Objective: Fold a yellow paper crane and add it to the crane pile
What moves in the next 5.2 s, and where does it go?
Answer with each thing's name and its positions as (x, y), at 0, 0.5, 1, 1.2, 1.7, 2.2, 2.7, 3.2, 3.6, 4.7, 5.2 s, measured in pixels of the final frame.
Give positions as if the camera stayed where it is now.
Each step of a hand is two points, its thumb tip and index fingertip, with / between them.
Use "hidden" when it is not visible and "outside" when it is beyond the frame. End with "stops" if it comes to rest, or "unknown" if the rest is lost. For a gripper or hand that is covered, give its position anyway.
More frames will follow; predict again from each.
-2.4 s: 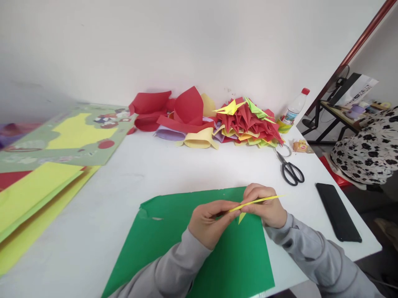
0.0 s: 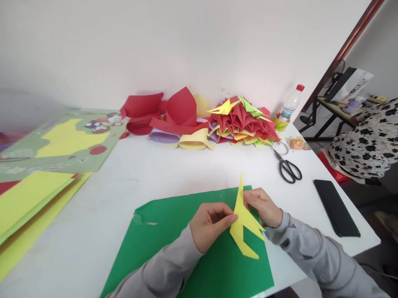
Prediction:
yellow paper crane: (243, 217) (240, 231) (241, 244) (240, 256) (233, 199) (226, 196) (229, 197) (238, 191) (242, 187) stops
left hand: (241, 216)/(234, 226) (242, 222)/(230, 234) (246, 238)/(228, 246) (248, 252)/(233, 261) (229, 198)/(226, 205) (229, 203)/(227, 198) (228, 200)/(226, 203) (214, 189)/(221, 191) (214, 189)/(220, 189) (199, 186)/(211, 177) (187, 182)/(202, 171)
right hand: (241, 197)/(246, 214) (232, 215)/(237, 226) (234, 209)/(248, 220) (237, 194)/(250, 211) (261, 176)/(240, 200) (229, 206)/(235, 202) (231, 203)/(240, 206) (239, 195)/(247, 199) (243, 191)/(250, 196) (241, 193)/(246, 199) (243, 190)/(248, 195)

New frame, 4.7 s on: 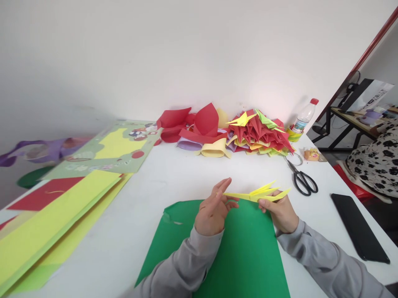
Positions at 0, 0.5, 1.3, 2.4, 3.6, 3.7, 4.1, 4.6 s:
yellow paper crane: (256, 195) (257, 194) (245, 203) (237, 204) (231, 203) stops
left hand: (221, 191)/(230, 183) (212, 186)/(223, 178) (243, 203)/(242, 218) (249, 208)/(246, 214) (251, 209)/(246, 206) stops
right hand: (257, 201)/(262, 207) (259, 198)/(263, 204) (247, 211)/(253, 216) (258, 198)/(253, 224) (257, 203)/(257, 197) (258, 203)/(260, 191) (262, 200)/(264, 193) (262, 199)/(266, 193)

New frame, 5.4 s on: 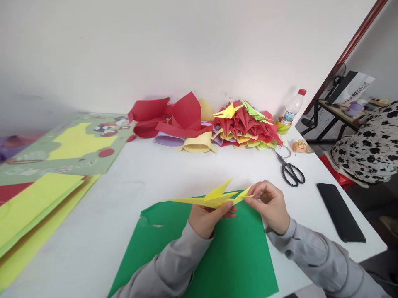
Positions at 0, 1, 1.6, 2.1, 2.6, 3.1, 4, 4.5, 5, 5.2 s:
yellow paper crane: (215, 199) (213, 196) (209, 199) (210, 201) (211, 201) (212, 203) (211, 202) (215, 198) (211, 209) (210, 213)
left hand: (236, 203)/(231, 199) (236, 204)/(231, 203) (234, 203)/(228, 205) (235, 206)/(229, 207) (235, 206)/(230, 206) (235, 209)/(230, 208) (234, 210)/(229, 207) (237, 208)/(230, 203) (236, 211)/(229, 209) (238, 214)/(230, 213)
right hand: (246, 200)/(254, 198) (241, 220)/(233, 228) (243, 207)/(242, 209) (236, 210)/(242, 211) (236, 207)/(241, 211) (236, 210)/(240, 213) (236, 209)/(239, 213) stops

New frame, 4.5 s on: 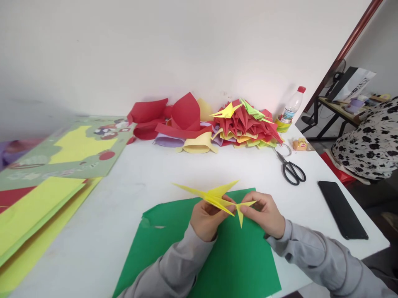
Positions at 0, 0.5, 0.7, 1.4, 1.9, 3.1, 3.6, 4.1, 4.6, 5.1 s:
yellow paper crane: (215, 198) (212, 209) (211, 213) (223, 199) (217, 204) (215, 204) stops
left hand: (238, 207)/(230, 203) (237, 211)/(230, 209) (239, 214)/(231, 213) (227, 196)/(231, 193) (237, 204)/(225, 202) (233, 202)/(223, 199) (233, 202)/(222, 200) (233, 202)/(222, 200) (234, 204)/(220, 203) (233, 203)/(219, 203)
right hand: (239, 207)/(242, 211) (239, 208)/(241, 210) (240, 208)/(242, 211) (241, 206)/(247, 205) (236, 204)/(244, 207) (235, 199)/(242, 201) (234, 200)/(242, 201) (235, 199)/(241, 202) (233, 203)/(246, 193) (233, 205)/(243, 191)

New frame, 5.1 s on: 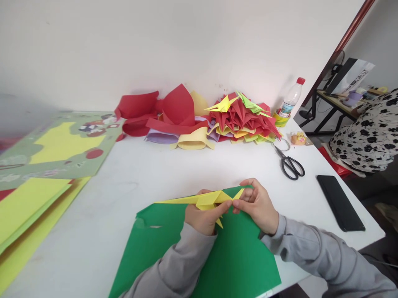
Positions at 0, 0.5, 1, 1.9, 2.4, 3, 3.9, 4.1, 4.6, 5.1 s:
yellow paper crane: (210, 199) (215, 198) (216, 200) (223, 187) (223, 189) (225, 187) (227, 201) (234, 204) (235, 206) (224, 202)
left hand: (232, 200)/(216, 200) (230, 198)/(218, 198) (232, 200)/(220, 200) (218, 188)/(220, 176) (220, 187)/(221, 184) (225, 193)/(221, 187) (226, 194)/(225, 191) (231, 198)/(231, 194) (236, 204)/(236, 197) (228, 195)/(218, 197)
right hand: (232, 202)/(241, 188) (234, 199)/(243, 185) (232, 203)/(241, 184) (243, 188)/(245, 187) (242, 195)/(243, 191) (252, 187)/(251, 176) (242, 202)/(242, 203) (242, 205)/(242, 205) (241, 204)/(241, 207) (237, 212)/(241, 207)

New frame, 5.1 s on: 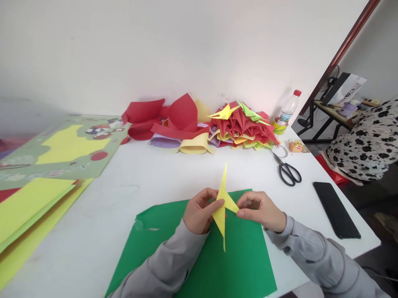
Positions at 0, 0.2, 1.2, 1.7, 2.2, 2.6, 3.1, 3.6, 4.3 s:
yellow paper crane: (223, 205) (227, 207) (226, 197) (225, 194) (207, 192) (202, 186) (201, 201) (199, 202) (200, 195)
black scissors: (285, 169) (285, 169) (285, 169) (285, 169) (285, 169) (282, 164) (270, 177) (257, 206) (250, 208)
left hand: (226, 199)/(217, 201) (223, 196)/(220, 201) (229, 203)/(226, 203) (224, 200)/(224, 194) (198, 176)/(201, 183) (194, 174)/(198, 177) (202, 178)/(207, 180) (199, 179)/(207, 179) (197, 179)/(206, 181)
right hand: (235, 216)/(239, 212) (236, 208)/(238, 211) (234, 208)/(230, 219) (237, 210)/(230, 217) (266, 175)/(264, 172) (288, 173)/(289, 166) (262, 179)/(269, 174) (260, 208)/(245, 220) (256, 215)/(241, 223)

